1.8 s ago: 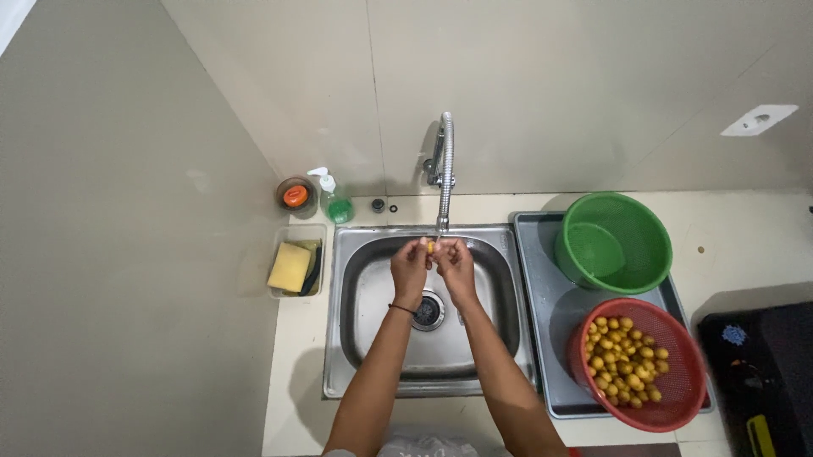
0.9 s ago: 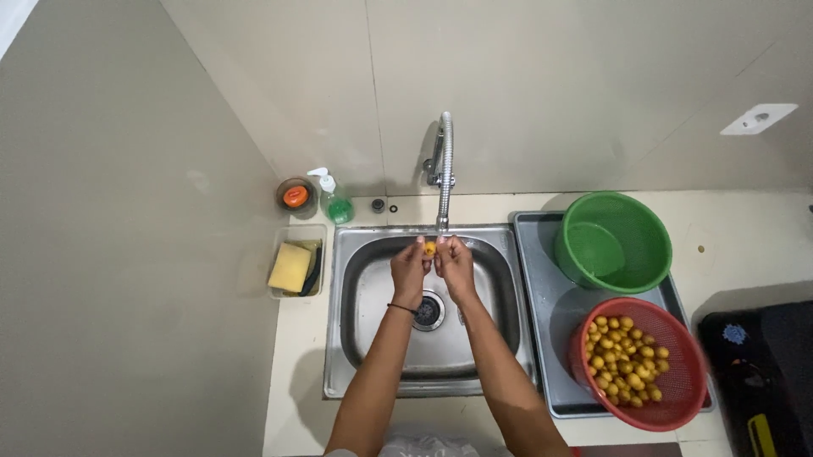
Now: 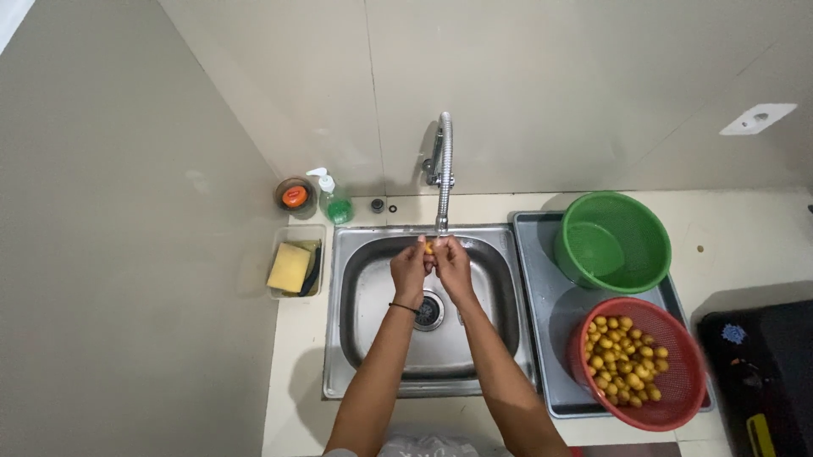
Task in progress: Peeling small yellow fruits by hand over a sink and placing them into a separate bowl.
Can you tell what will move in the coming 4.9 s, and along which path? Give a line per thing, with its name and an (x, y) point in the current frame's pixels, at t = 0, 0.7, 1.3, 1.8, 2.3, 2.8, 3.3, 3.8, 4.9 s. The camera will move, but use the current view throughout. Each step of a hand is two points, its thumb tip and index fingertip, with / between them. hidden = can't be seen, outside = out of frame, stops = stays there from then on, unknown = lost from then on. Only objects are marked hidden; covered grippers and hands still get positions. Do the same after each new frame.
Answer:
small yellow fruit: (429, 249) (434, 248) (431, 248) (449, 248) (500, 257) (577, 248) hidden hidden hidden
left hand: (430, 238)/(436, 244) (428, 242)/(434, 249) (429, 241)/(436, 249) (445, 253)/(441, 244) (498, 260)/(494, 251) (573, 254)/(572, 245) (578, 256)/(582, 254) (584, 258)/(585, 254) (591, 355)/(590, 359)
right hand: (435, 239)/(431, 250) (438, 240)/(434, 249) (430, 253)/(433, 243) (451, 255)/(457, 242) (505, 262)/(509, 254) (580, 256)/(586, 249) (573, 263)/(573, 252) (576, 266)/(571, 257) (617, 361)/(613, 346)

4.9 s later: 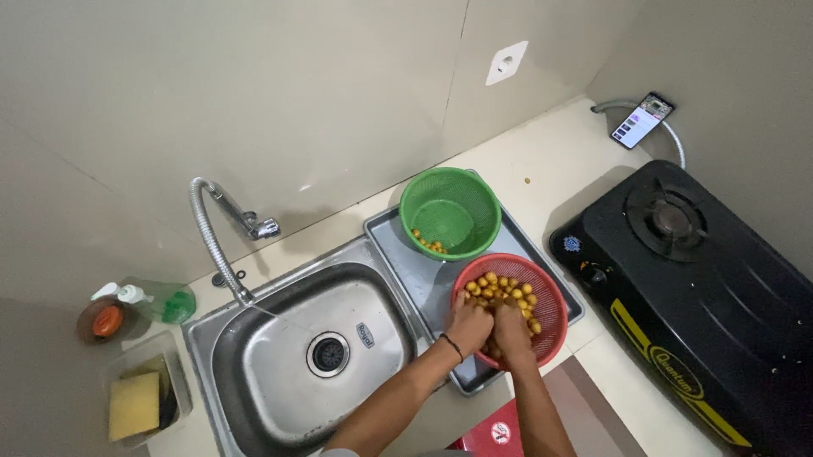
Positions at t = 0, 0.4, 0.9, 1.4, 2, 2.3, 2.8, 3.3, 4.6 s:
small yellow fruit: hidden hidden (406, 288) (307, 304) (280, 308) (283, 303) (282, 307) (283, 308) hidden
left hand: (478, 326)/(478, 331) (482, 313)/(486, 304) (389, 288)/(393, 281) (299, 309)/(298, 299) (273, 312)/(269, 305) (278, 306)/(274, 300) (279, 308)/(274, 303) (274, 308)/(271, 300) (269, 308)/(267, 293)
right hand: (501, 318)/(495, 306) (498, 305)/(498, 297) (411, 297)/(407, 280) (318, 310)/(307, 292) (286, 314)/(279, 295) (286, 310)/(281, 293) (277, 294)/(282, 302) (287, 293)/(291, 301) (277, 296)/(281, 303)

